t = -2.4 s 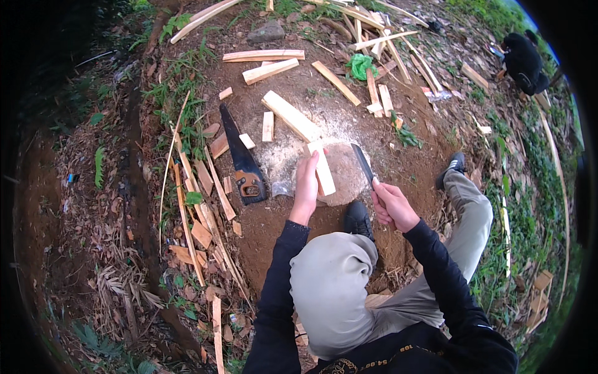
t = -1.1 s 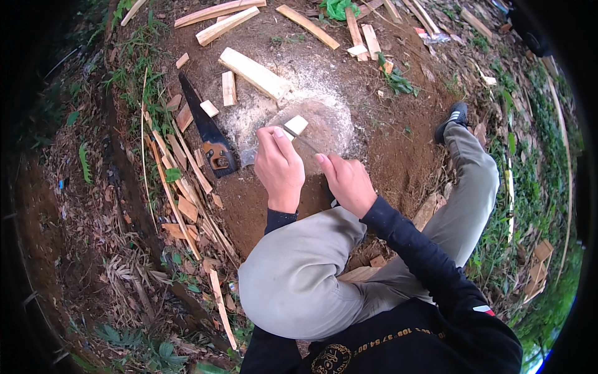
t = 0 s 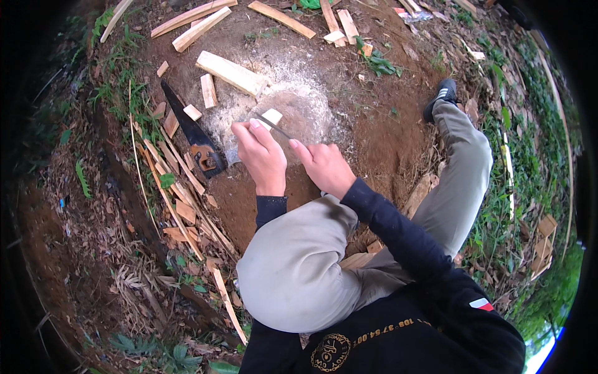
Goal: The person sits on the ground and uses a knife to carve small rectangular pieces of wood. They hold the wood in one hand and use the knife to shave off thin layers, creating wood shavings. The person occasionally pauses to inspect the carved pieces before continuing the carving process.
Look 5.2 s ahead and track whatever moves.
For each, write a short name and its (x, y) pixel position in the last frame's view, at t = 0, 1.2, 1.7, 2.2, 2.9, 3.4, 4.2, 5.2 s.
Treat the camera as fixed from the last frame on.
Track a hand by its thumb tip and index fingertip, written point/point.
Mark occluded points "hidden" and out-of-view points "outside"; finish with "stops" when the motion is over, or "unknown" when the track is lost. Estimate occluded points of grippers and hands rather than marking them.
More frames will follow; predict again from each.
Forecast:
long knife with dark handle: (283, 134) (289, 138) (297, 146) (282, 137) (286, 137) (285, 135) (287, 139) (283, 136)
left hand: (255, 121)/(254, 128) (249, 104)/(257, 119) (248, 118)/(257, 125) (243, 120)/(253, 126) stops
right hand: (292, 149)/(308, 160) (299, 150)/(314, 168) (304, 154)/(317, 175) (292, 147)/(309, 166) (297, 148)/(311, 164) (296, 149)/(309, 162) (300, 149)/(312, 164) (295, 146)/(311, 165)

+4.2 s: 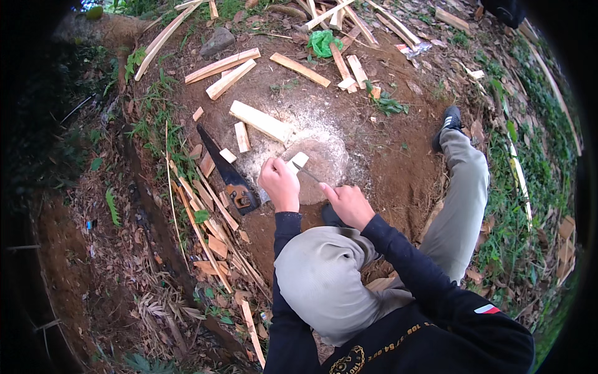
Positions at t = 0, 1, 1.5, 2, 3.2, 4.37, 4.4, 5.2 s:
small rectangular pale wood block: (294, 165) (296, 164) (300, 166) (294, 162) (300, 159) (300, 157) stops
long knife with dark handle: (313, 178) (310, 175) (314, 175) (315, 178) (310, 169) (308, 164) (308, 163) (319, 162)
left hand: (275, 160)/(282, 166) (277, 158)/(282, 164) (284, 163)/(287, 172) (275, 155)/(281, 162) (284, 152)/(287, 160) (283, 150)/(286, 157) (284, 149)/(286, 157) (298, 154)/(294, 148)
right hand: (324, 185)/(335, 198) (320, 183)/(334, 198) (322, 181)/(332, 193) (324, 185)/(337, 202) (317, 183)/(324, 182) (320, 180)/(319, 173) (320, 180)/(319, 172) (325, 170)/(330, 180)

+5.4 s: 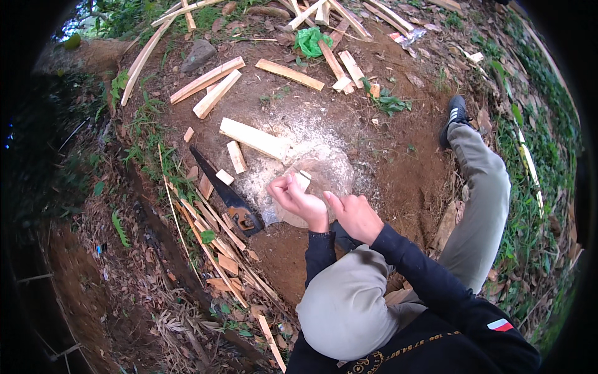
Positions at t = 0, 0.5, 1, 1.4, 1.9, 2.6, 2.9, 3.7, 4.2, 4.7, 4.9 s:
small rectangular pale wood block: (300, 183) (304, 182) (299, 181) (297, 180) (295, 179) (298, 183) (300, 184) (294, 183) (279, 191) (281, 201) (287, 193)
long knife with dark handle: (319, 187) (319, 189) (314, 185) (319, 191) (312, 186) (314, 190) (316, 191) (330, 195) (337, 186) (468, 186) (489, 224)
left hand: (285, 177)/(294, 185) (296, 184)/(297, 182) (292, 180)/(293, 183) (288, 180)/(290, 184) (287, 180)/(289, 183) (292, 183)/(291, 186) (294, 185)/(293, 188) (286, 182)/(288, 184) (250, 199)/(258, 192) (229, 208)/(251, 194) (238, 201)/(262, 179)
right hand: (329, 199)/(334, 203) (328, 200)/(337, 211) (324, 194)/(336, 208) (331, 200)/(337, 209) (325, 199)/(324, 192) (325, 200)/(333, 210) (324, 201)/(330, 207) (336, 203)/(343, 211) (347, 194)/(358, 212) (460, 205)/(476, 217) (479, 241)/(493, 246)

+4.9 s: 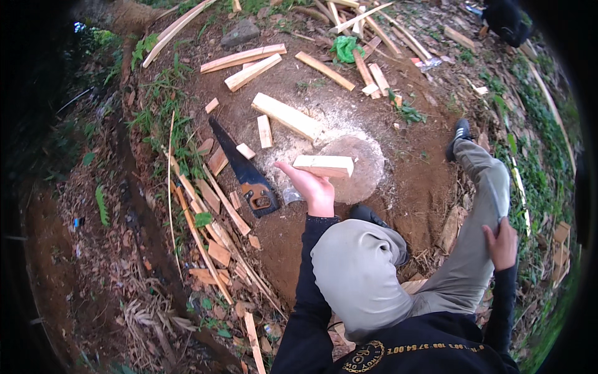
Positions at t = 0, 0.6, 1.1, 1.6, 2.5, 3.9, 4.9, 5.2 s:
small rectangular pale wood block: (323, 165) (304, 171) (288, 170) (246, 212) (298, 267) (327, 177) (329, 159) (338, 174)
long knife with dark handle: (496, 210) (504, 230) (438, 68) (235, 164) (251, 159) (357, 162) (327, 147) (319, 163)
left hand: (275, 164)/(297, 151) (283, 170)/(289, 167) (274, 170)/(264, 161) (215, 208)/(218, 194) (207, 237)/(230, 207) (330, 182)/(316, 171) (305, 210)/(288, 198) (288, 221)/(277, 234)
right hand: (488, 226)/(500, 230) (493, 242)/(502, 247) (460, 135)/(499, 135) (256, 206)/(279, 186) (284, 247)/(313, 200) (368, 170)/(378, 184) (334, 168)/(333, 152) (338, 181)/(336, 160)

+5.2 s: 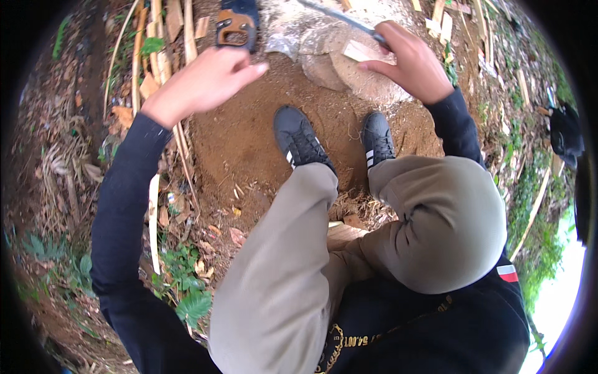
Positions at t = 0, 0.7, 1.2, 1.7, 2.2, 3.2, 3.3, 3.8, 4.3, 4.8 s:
small rectangular pale wood block: (366, 54) (373, 65) (373, 65) (373, 65) (373, 65) (378, 55) (359, 51) (353, 48) (352, 49) (373, 54)
long knife with dark handle: (355, 25) hidden hidden hidden hidden (409, 49) (395, 42) (394, 63) (384, 49) (422, 83)
left hand: (260, 69)/(233, 80) (257, 255)/(256, 272) (254, 221)/(254, 235) (266, 216)/(266, 232) (252, 195)/(253, 210) (308, 105)/(318, 115) (300, 108)/(305, 108) (366, 57)/(349, 39) (383, 17)/(358, 34) (389, 72)/(389, 43)
right hand: (363, 61)/(379, 39) (427, 166)/(434, 173) (425, 219)/(449, 216) (390, 233)/(396, 237) (398, 225)/(403, 232) (386, 68)/(405, 68) (368, 68)/(384, 63) (365, 74)/(383, 55) (356, 65)/(368, 56) (395, 87)/(409, 103)

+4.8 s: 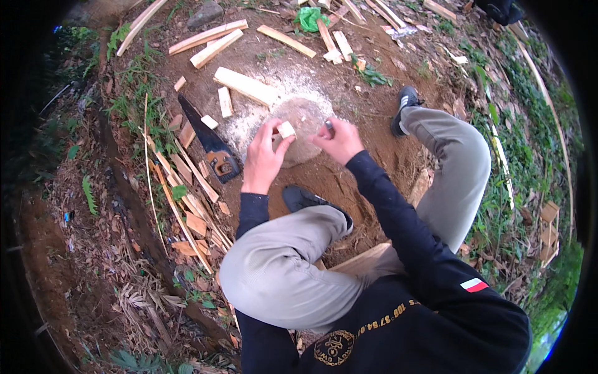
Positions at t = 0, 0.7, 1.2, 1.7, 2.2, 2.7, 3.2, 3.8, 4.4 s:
long knife with dark handle: (325, 119) (334, 143) (332, 144) (335, 133) (336, 139) (319, 149) (304, 151) (298, 151) (305, 150)
left hand: (293, 137)/(280, 122) (287, 129)/(283, 127) (294, 129)/(288, 129) (289, 139)/(285, 135) (290, 123)/(290, 120) (262, 131)/(266, 132) (276, 127)/(279, 130) (278, 135)/(279, 139) (262, 134)/(265, 138)
right hand: (312, 137)/(329, 138) (327, 160)/(343, 165) (322, 152)/(334, 161) (327, 145)/(331, 156) (331, 150)/(342, 155) (320, 157)/(325, 171) (310, 159)/(313, 174) (303, 165)/(302, 162) (312, 156)/(313, 172)

